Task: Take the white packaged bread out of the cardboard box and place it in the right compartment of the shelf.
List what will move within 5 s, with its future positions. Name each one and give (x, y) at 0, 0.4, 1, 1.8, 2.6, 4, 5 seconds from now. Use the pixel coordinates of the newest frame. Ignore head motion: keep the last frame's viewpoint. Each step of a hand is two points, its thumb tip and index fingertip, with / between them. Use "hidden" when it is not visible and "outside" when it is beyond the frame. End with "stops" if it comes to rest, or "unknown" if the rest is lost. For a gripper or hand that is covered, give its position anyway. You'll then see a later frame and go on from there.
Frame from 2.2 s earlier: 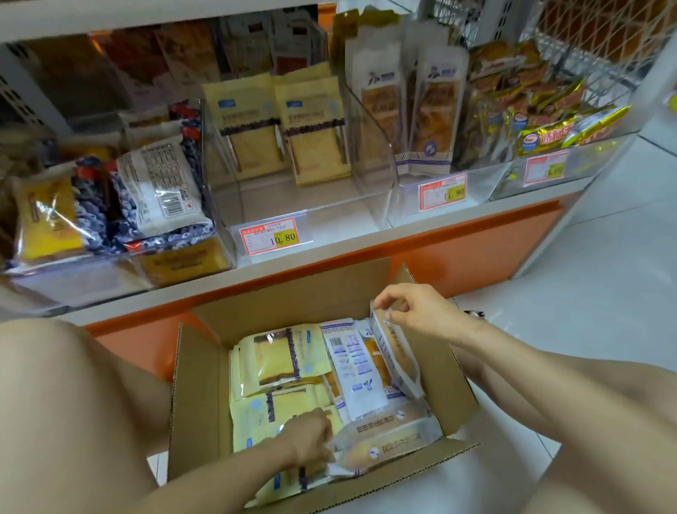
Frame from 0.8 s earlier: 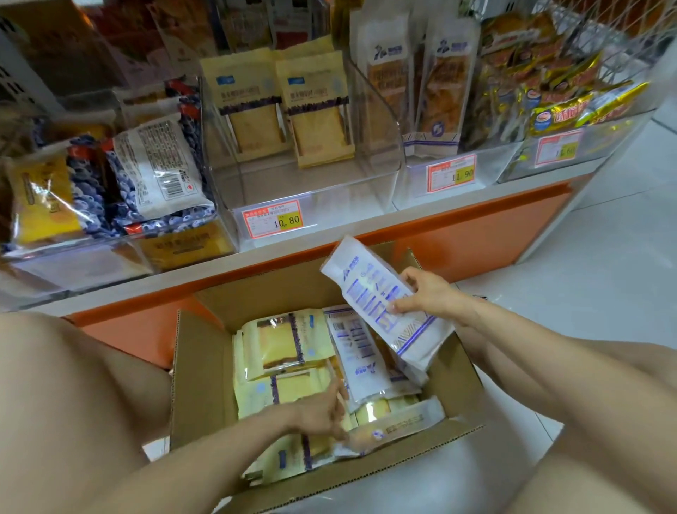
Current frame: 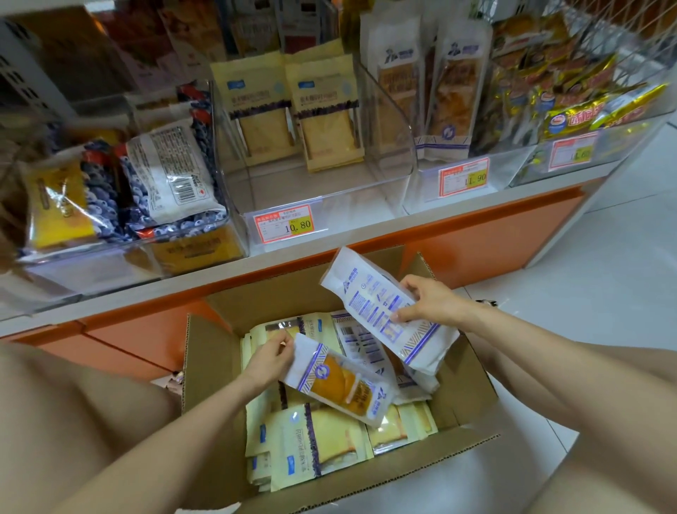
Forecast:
white packaged bread: (389, 311) (391, 317) (403, 309) (423, 313) (407, 303) (481, 70) (457, 82)
white packaged bread: (338, 380) (357, 382) (369, 366) (314, 380) (327, 394) (432, 73) (419, 103)
left hand: (291, 340)/(290, 351) (331, 371)/(313, 358) (345, 337)/(335, 325) (284, 391)/(241, 364) (310, 402)/(320, 363) (437, 76)/(408, 58) (409, 99)/(415, 65)
right hand: (390, 320)/(396, 299) (392, 324)/(398, 305) (405, 321)/(411, 298) (433, 333)/(431, 306) (414, 316)/(414, 295) (483, 69)/(505, 47) (435, 154)/(425, 127)

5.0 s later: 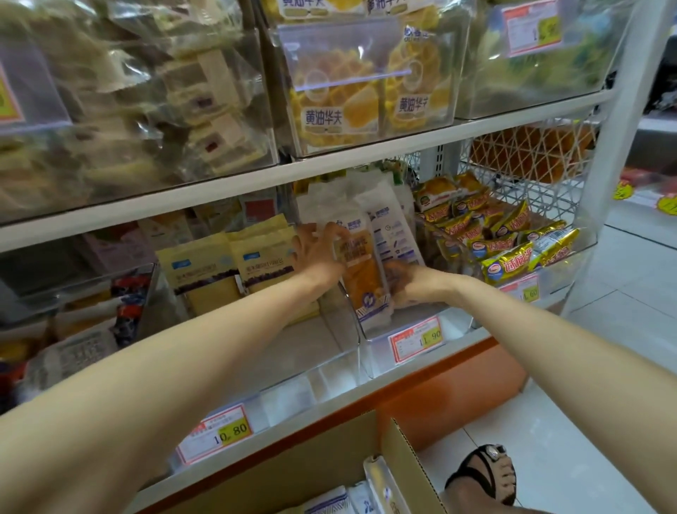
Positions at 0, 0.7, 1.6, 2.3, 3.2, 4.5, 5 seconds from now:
white packaged bread: outside outside outside outside (392, 446) (417, 466) (423, 467)
white packaged bread: (385, 485) (385, 485) (385, 485) (385, 485) outside outside outside
left hand: (348, 262)/(348, 234) (338, 503)/(349, 491) outside outside outside outside outside
right hand: (386, 308)/(372, 279) (389, 508)/(373, 495) (385, 506)/(358, 485) outside/(348, 511) (395, 444)/(390, 416) (416, 454)/(410, 435) (421, 454)/(415, 436)

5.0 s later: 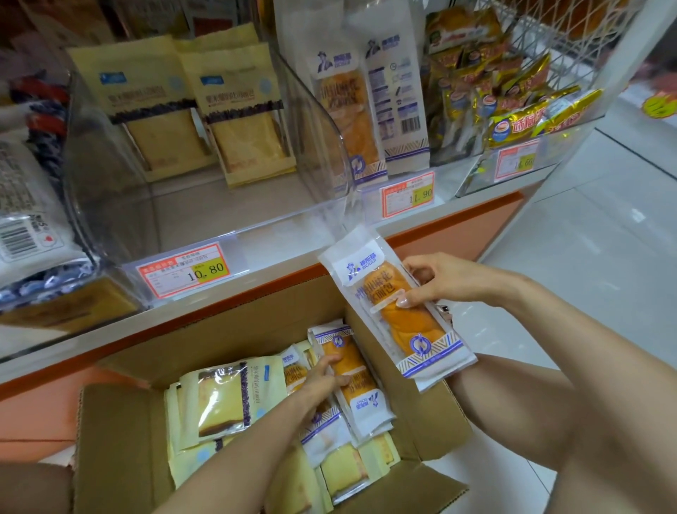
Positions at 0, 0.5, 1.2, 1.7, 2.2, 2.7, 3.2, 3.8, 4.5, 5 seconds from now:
white packaged bread: (397, 308) (395, 316) (396, 318) (397, 325) (394, 334) (481, 207) (465, 75) (409, 95) (425, 94) (411, 99)
white packaged bread: (352, 382) (307, 400) (321, 409) (293, 416) (283, 415) (328, 297) (375, 106) (363, 116) (358, 122) (353, 118)
left hand: (349, 378)/(345, 357) (299, 408)/(301, 396) (314, 396)/(341, 373) (288, 419)/(311, 379) (284, 410)/(286, 368) (334, 302)/(303, 247) (383, 76)/(324, 46) (367, 111)/(312, 57) (376, 172)/(386, 163) (362, 177)/(372, 174)
right hand: (395, 299)/(390, 286) (391, 307)/(388, 295) (391, 311)/(391, 298) (391, 318)/(391, 303) (392, 324)/(388, 307) (495, 205)/(504, 178) (482, 53)/(494, 34) (414, 102)/(430, 66) (439, 146)/(407, 140) (436, 156)/(397, 141)

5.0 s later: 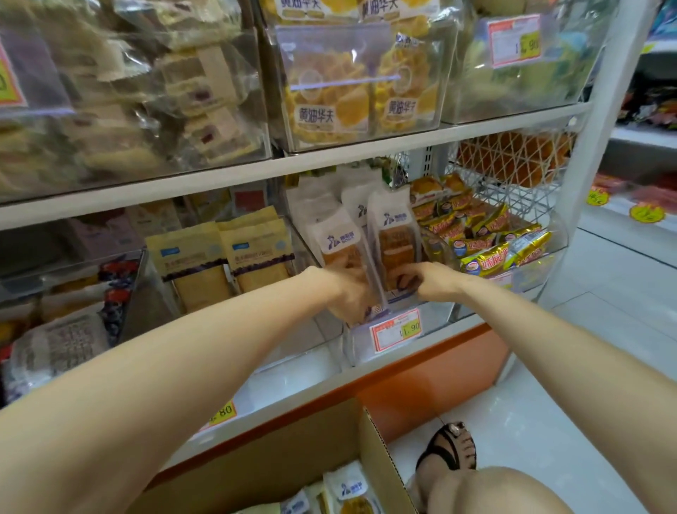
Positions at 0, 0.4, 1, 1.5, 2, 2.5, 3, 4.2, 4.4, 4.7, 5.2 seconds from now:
white packaged bread: outside outside outside outside outside outside outside outside outside outside (392, 501)
left hand: (358, 313)/(369, 308) (361, 310)/(365, 304) (322, 407)/(335, 372) outside outside outside outside outside outside outside/(327, 512) outside/(320, 509)
right hand: (422, 290)/(388, 278) (417, 291)/(390, 276) (379, 404)/(357, 368) (352, 494)/(334, 459) (359, 504)/(343, 475) outside/(337, 498) outside/(346, 497) outside/(343, 498) outside/(339, 499) outside/(320, 467) (369, 508)/(347, 461)

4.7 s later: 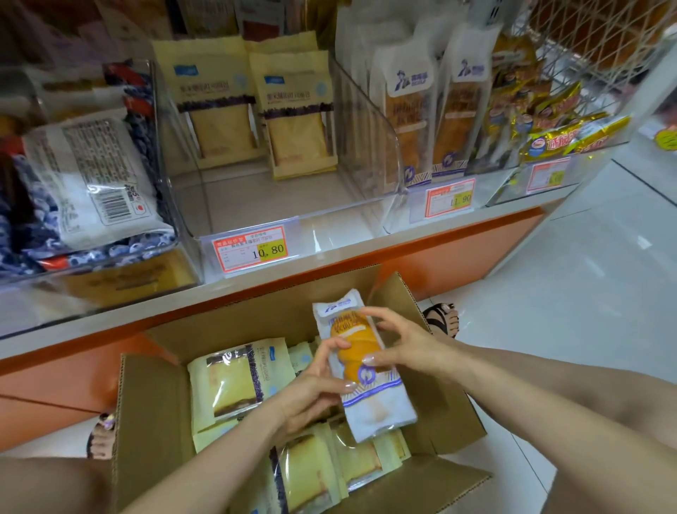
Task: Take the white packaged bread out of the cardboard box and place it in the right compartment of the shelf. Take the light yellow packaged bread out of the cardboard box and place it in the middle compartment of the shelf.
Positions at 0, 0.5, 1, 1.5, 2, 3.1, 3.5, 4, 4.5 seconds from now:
white packaged bread: (363, 364) (403, 345) (415, 331) (419, 341) (530, 318) (469, 97) (472, 111) stops
white packaged bread: (369, 379) (369, 379) (367, 377) (363, 383) (414, 366) (419, 123) (418, 129) stops
left hand: (357, 391)/(354, 347) (341, 368)/(334, 350) (383, 389)/(367, 353) (364, 397)/(356, 359) (416, 383)/(395, 319) (411, 119)/(419, 78) (379, 191)/(391, 182) (260, 364)/(264, 356) (238, 392)/(239, 343)
right hand: (360, 363)/(352, 313) (393, 347)/(376, 312) (404, 331)/(387, 298) (407, 341)/(388, 307) (532, 327)/(499, 263) (491, 116)/(480, 79) (499, 151)/(492, 133) (325, 346)/(310, 338) (311, 343)/(298, 334)

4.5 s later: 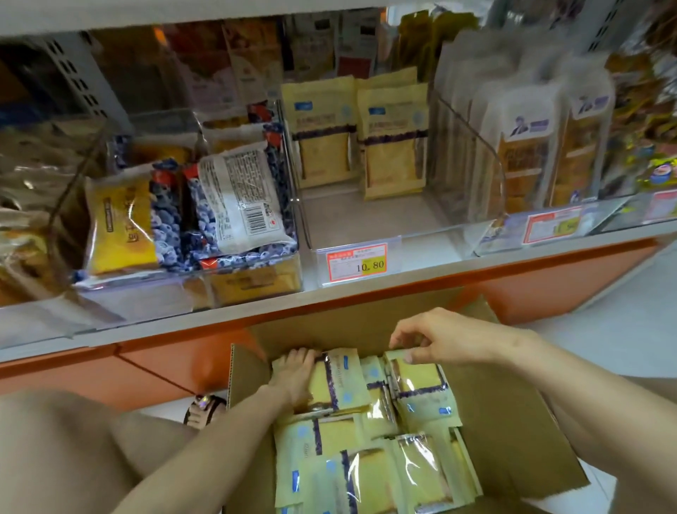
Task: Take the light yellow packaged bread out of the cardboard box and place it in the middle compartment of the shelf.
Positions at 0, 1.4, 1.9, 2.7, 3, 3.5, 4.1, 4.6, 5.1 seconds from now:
light yellow packaged bread: (320, 384) (425, 348) (444, 349) (452, 371) (457, 369) (463, 370) (480, 377) (535, 379) (479, 146)
light yellow packaged bread: (358, 481) (358, 481) (358, 481) (376, 419) (383, 403) (387, 386) (378, 406) (376, 394) (352, 162)
left hand: (314, 394)/(317, 348) (403, 354)/(398, 336) (356, 477)/(350, 432) (344, 435)/(318, 411) (383, 434)/(376, 410) (419, 421)/(393, 390) (377, 415)/(371, 386) (367, 414)/(375, 363) (342, 186)/(339, 130)
right hand: (398, 356)/(385, 346) (435, 364)/(427, 316) (451, 357)/(438, 317) (454, 375)/(431, 340) (458, 374)/(435, 339) (464, 374)/(443, 339) (479, 381)/(454, 346) (548, 377)/(513, 323) (482, 167)/(492, 100)

